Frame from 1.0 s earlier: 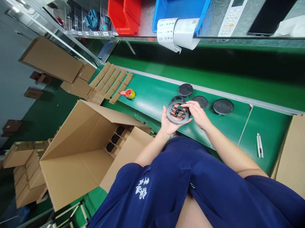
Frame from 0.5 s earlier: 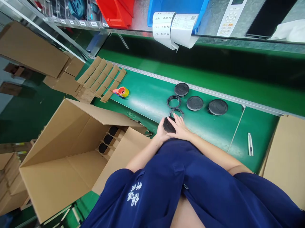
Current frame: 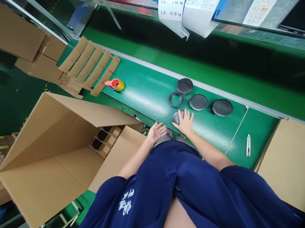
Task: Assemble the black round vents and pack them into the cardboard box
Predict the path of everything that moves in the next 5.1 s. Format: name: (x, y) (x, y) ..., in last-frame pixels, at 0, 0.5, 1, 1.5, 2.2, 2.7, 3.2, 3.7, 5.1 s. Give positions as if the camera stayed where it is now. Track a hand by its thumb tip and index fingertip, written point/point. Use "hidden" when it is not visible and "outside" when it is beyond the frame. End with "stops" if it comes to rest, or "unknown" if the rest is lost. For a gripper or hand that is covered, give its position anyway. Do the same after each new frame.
black round vent: (179, 117) (182, 116) (189, 121) (108, 145) (106, 154) (110, 150) (111, 151) (108, 151) (108, 151)
black round vent: (222, 107) (222, 107) (199, 113) (164, 122) (115, 118) (117, 118) (116, 117) (113, 119) (113, 119)
black round vent: (184, 85) (184, 85) (184, 85) (184, 85) (184, 85) (184, 85) (184, 85) (184, 85) (134, 145)
left hand: (157, 122)/(163, 123) (172, 121)/(171, 119) (190, 134)/(191, 117) (110, 148)/(96, 146) (106, 152)/(99, 153) (110, 149)/(104, 148) (112, 148)/(109, 147) (108, 145)/(108, 144) (136, 153)/(138, 131)
right hand: (173, 122)/(179, 110) (178, 118)/(181, 110) unknown

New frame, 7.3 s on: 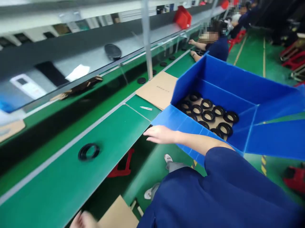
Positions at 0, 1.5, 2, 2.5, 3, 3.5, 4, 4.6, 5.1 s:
bunch of black plastic rings: (192, 112) (194, 110) (155, 124) (109, 139) (90, 154) (83, 159) (82, 157) (86, 158) (86, 158)
bunch of black plastic rings: (215, 130) (212, 126) (185, 116) (141, 99) (115, 124) (115, 121) stops
black round vent: hidden hidden (139, 84) (139, 84) (139, 84) (139, 84) (130, 88) (75, 130) (73, 149)
left hand: (101, 188)/(98, 179) (193, 112)/(193, 109) unknown
right hand: (147, 141)/(144, 137) (209, 127)/(209, 125) unknown

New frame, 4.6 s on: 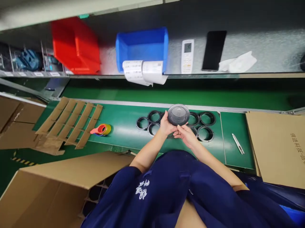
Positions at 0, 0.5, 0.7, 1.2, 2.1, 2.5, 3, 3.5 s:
black round vent: (178, 115) (168, 131) (174, 133) (189, 132) (208, 116) (211, 115) (216, 115) (216, 115)
right hand: (177, 126)/(175, 129) (173, 135)/(170, 129) (178, 135)/(173, 128) (207, 126)/(193, 124) (202, 120)/(210, 109) (207, 112)/(210, 106) (224, 112)/(225, 111) (237, 163)/(233, 154)

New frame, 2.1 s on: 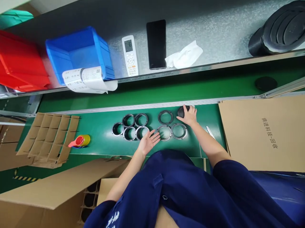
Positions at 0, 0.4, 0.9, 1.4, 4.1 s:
bunch of black plastic rings: hidden hidden hidden outside (120, 154)
left hand: (149, 131)/(155, 131) (151, 131)/(156, 131) (152, 137)/(154, 136) (161, 144)/(163, 144) (145, 153)/(148, 149)
right hand: (177, 118)/(184, 106) (180, 110)/(184, 103) (193, 108)/(197, 106) (194, 165)/(194, 155) (137, 141)/(135, 135)

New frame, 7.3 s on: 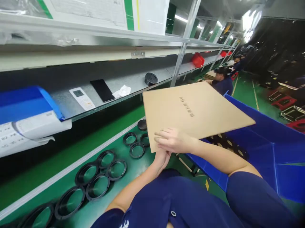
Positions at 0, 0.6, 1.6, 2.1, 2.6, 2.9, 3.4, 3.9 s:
printed cardboard sheet: (193, 113) (184, 111) (181, 111) hidden hidden hidden hidden hidden
left hand: (168, 139)/(166, 134) (176, 136)/(177, 134) (182, 113)/(180, 114) (167, 161)/(165, 158) outside outside outside outside
right hand: (158, 147)/(158, 144) (198, 114)/(195, 111) (230, 158)/(224, 157) unknown

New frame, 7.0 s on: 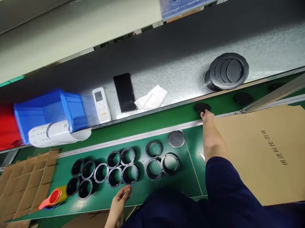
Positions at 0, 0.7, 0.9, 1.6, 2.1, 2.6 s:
black round vent: (202, 108) (119, 173) (101, 196) outside (105, 222) (148, 152)
left hand: (130, 191)/(129, 189) (111, 169)/(126, 160) (99, 184)/(113, 172) (84, 212)/(94, 202) (112, 193)/(123, 184) (125, 184)/(132, 179)
right hand: (204, 110)/(203, 110) (124, 192)/(129, 190) (125, 184)/(131, 177) (95, 208)/(103, 196) (120, 225)/(118, 189) (146, 153)/(152, 137)

